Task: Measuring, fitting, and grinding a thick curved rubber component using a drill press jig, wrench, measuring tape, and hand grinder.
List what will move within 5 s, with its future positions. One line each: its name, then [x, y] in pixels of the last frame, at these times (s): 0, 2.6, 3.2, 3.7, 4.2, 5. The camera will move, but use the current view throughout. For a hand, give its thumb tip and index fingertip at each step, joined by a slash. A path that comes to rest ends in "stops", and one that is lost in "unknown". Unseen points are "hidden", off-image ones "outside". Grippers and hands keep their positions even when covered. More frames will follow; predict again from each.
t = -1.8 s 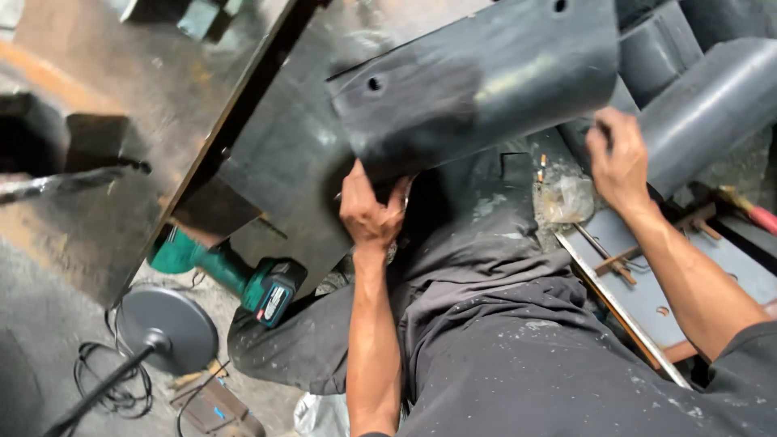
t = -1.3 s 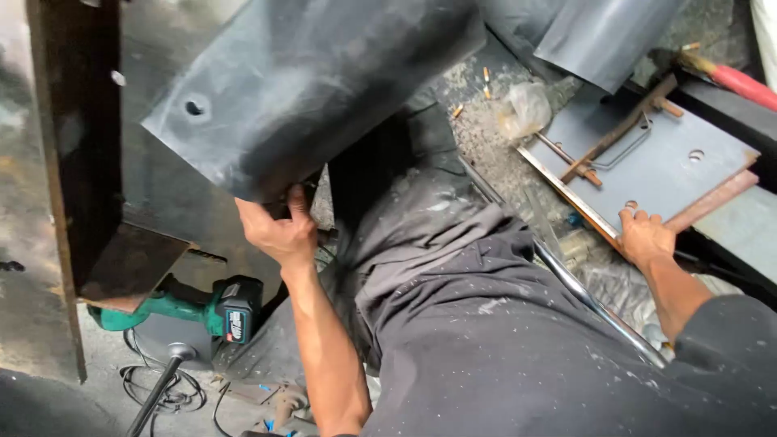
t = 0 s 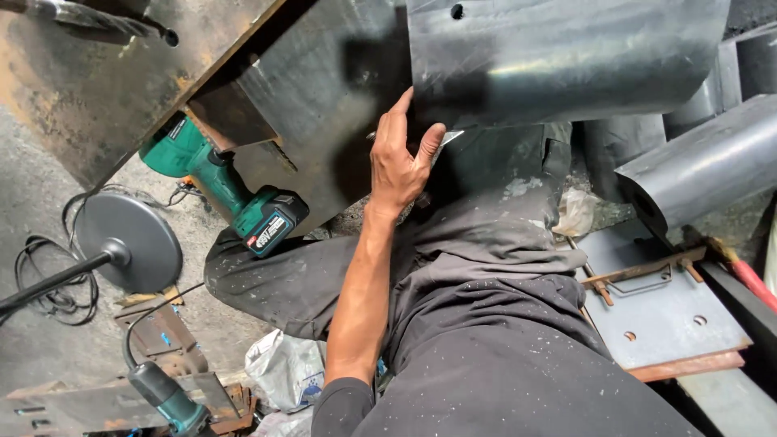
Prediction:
thick curved black rubber piece with two holes: [565, 61] [545, 72] stops
measuring tape strip: hidden [474, 21] [483, 21] [545, 31] [567, 31] [560, 139]
left hand: [445, 128]/[409, 89] [367, 36]/[373, 41] [369, 30]/[374, 37] [389, 26]/[391, 33] [400, 13]/[403, 21] [413, 110]/[411, 117]

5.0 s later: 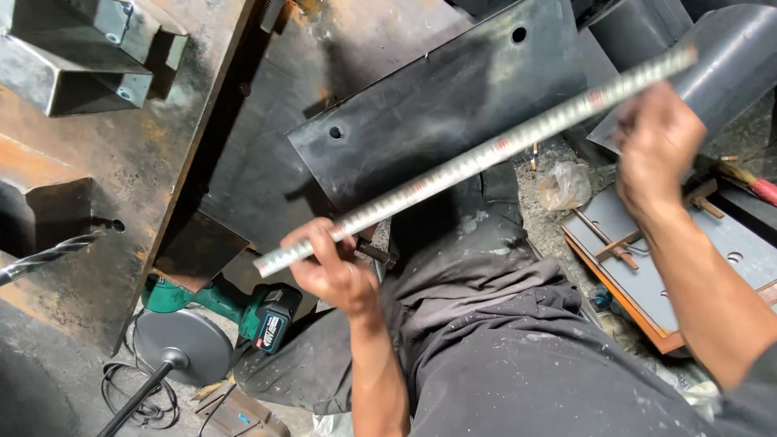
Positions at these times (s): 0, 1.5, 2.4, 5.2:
thick curved black rubber piece with two holes: [437, 109] [437, 109] [437, 109] [432, 160]
measuring tape strip: [480, 159] [645, 284] [627, 290] hidden
rusty steel jig with handle and two pins: [643, 231] [643, 231] [643, 231] [400, 95]
left hand: [313, 228]/[318, 230] [369, 224]/[363, 222] [354, 221]/[348, 218] [345, 214]/[308, 203]
right hand: [660, 92]/[634, 125] [689, 324]/[695, 319] [682, 231]/[695, 242] [429, 176]/[471, 150]

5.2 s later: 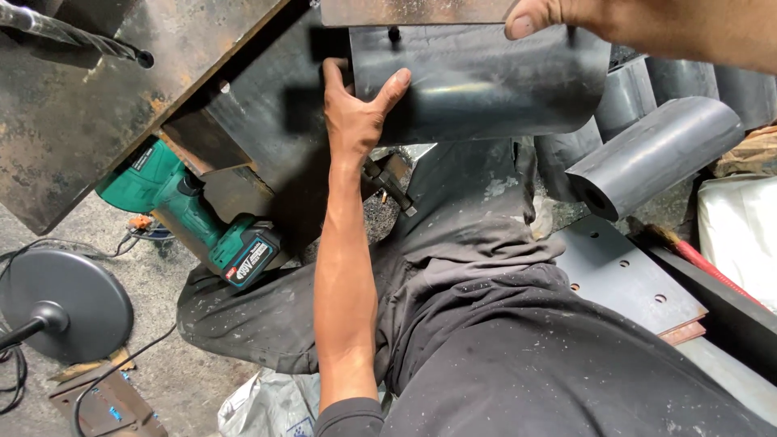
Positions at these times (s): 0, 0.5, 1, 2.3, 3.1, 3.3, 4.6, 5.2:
thick curved black rubber piece with two holes: [480, 83] [481, 67] [491, 63] [466, 81] [462, 86] [478, 83] [452, 118] [458, 104]
rusty steel jig with handle and two pins: [474, 11] [543, 3] outside outside [460, 13] [465, 7] [446, 64] [438, 70]
left hand: [409, 74]/[363, 66] [402, 69]/[359, 63] [401, 70]/[359, 63] [404, 87]/[353, 64] [401, 89]/[349, 66] [418, 95]/[378, 68] [522, 100]/[470, 21] [502, 112]/[452, 39]

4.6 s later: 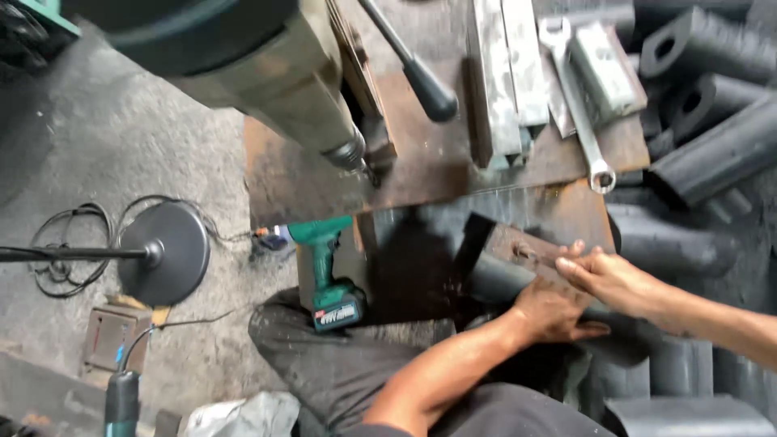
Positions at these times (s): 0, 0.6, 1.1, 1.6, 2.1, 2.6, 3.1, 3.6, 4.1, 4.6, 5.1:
thick curved black rubber piece with two holes: [534, 297] [540, 294] [551, 306] [538, 297] [550, 306] [620, 274] [615, 277] [614, 276] [592, 281] [591, 291] [626, 268]
rusty steel jig with handle and two pins: [571, 269] [562, 267] [554, 265] [549, 265] [566, 253] [645, 245] [643, 239] [648, 239] [630, 245] [639, 261] [662, 223]
left hand: [603, 331]/[605, 261] [584, 326]/[586, 260] [590, 274]/[583, 260] [574, 258]/[561, 249] [583, 264]/[570, 249] [658, 250]/[660, 236] [671, 239]/[653, 234] [597, 263]/[609, 234] [540, 218]/[536, 198] [540, 214]/[528, 203] [601, 265]/[610, 252]
right hand: [562, 267]/[568, 284] [559, 262]/[555, 267] [545, 271]/[557, 286] [541, 250]/[568, 278] [574, 270]/[568, 251] outside/[766, 279] outside/[771, 255] [547, 214]/[554, 170] [536, 244]/[525, 203] [550, 235]/[537, 215] [662, 240]/[680, 216]

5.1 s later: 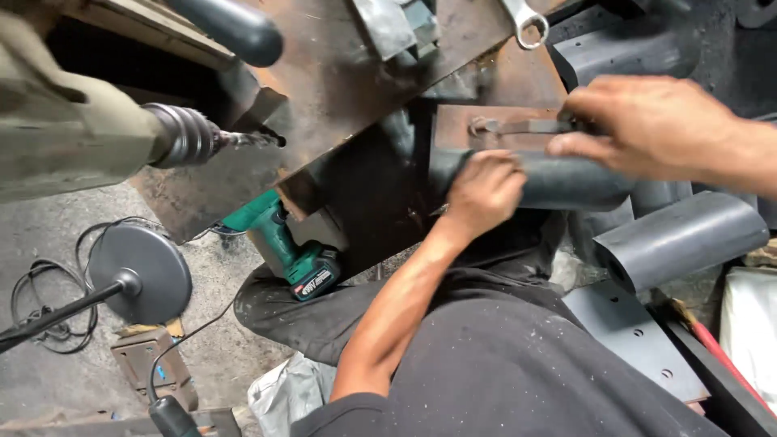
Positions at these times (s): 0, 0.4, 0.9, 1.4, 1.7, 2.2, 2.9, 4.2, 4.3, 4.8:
thick curved black rubber piece with two holes: [540, 180] [548, 190] [554, 190] [551, 198] [550, 192] [552, 193] [554, 187] [733, 260] [712, 249] [629, 212]
rusty steel jig with handle and two pins: [552, 129] [536, 150] [526, 163] [547, 168] [539, 161] [556, 170] [558, 154] [615, 417] [603, 397] [576, 358]
left hand: [516, 185]/[520, 170] [589, 149]/[574, 128] [595, 150]/[589, 128] [520, 144]/[535, 131] [523, 120]/[540, 120] [589, 156]/[577, 138] [593, 158]/[581, 136] [564, 166]/[565, 140] [557, 164]/[563, 135] [533, 154]/[497, 129]
right hand: [556, 151]/[569, 110] [552, 137]/[583, 165] [549, 141]/[568, 165] [528, 139]/[537, 153] [530, 138]/[518, 146] [558, 149]/[593, 174] [565, 141]/[594, 164] outside [636, 425]/[643, 419] [620, 376]/[607, 370]

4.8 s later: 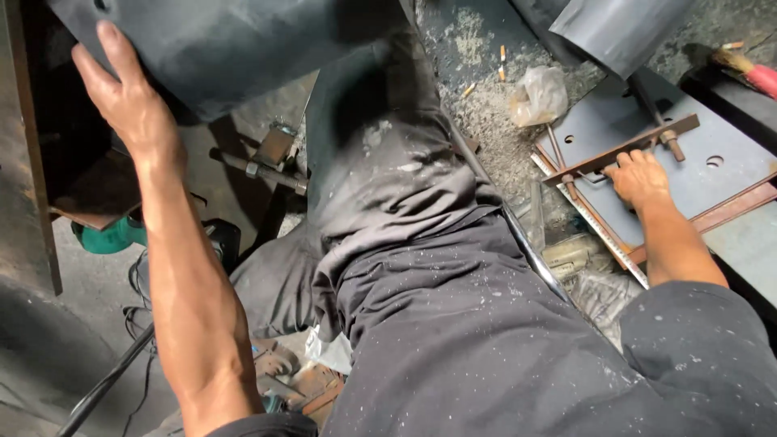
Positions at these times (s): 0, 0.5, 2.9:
thick curved black rubber piece with two holes: [243, 49] [239, 103] [154, 419]
rusty steel jig with handle and two pins: [622, 151] [670, 154] [670, 154]
teal and black corded hand grinder: [238, 376] [238, 376] outside
left hand: [117, 43]/[94, 29] [205, 104]/[188, 106] outside
right hand: [616, 173]/[604, 170] [588, 124]/[587, 111] outside

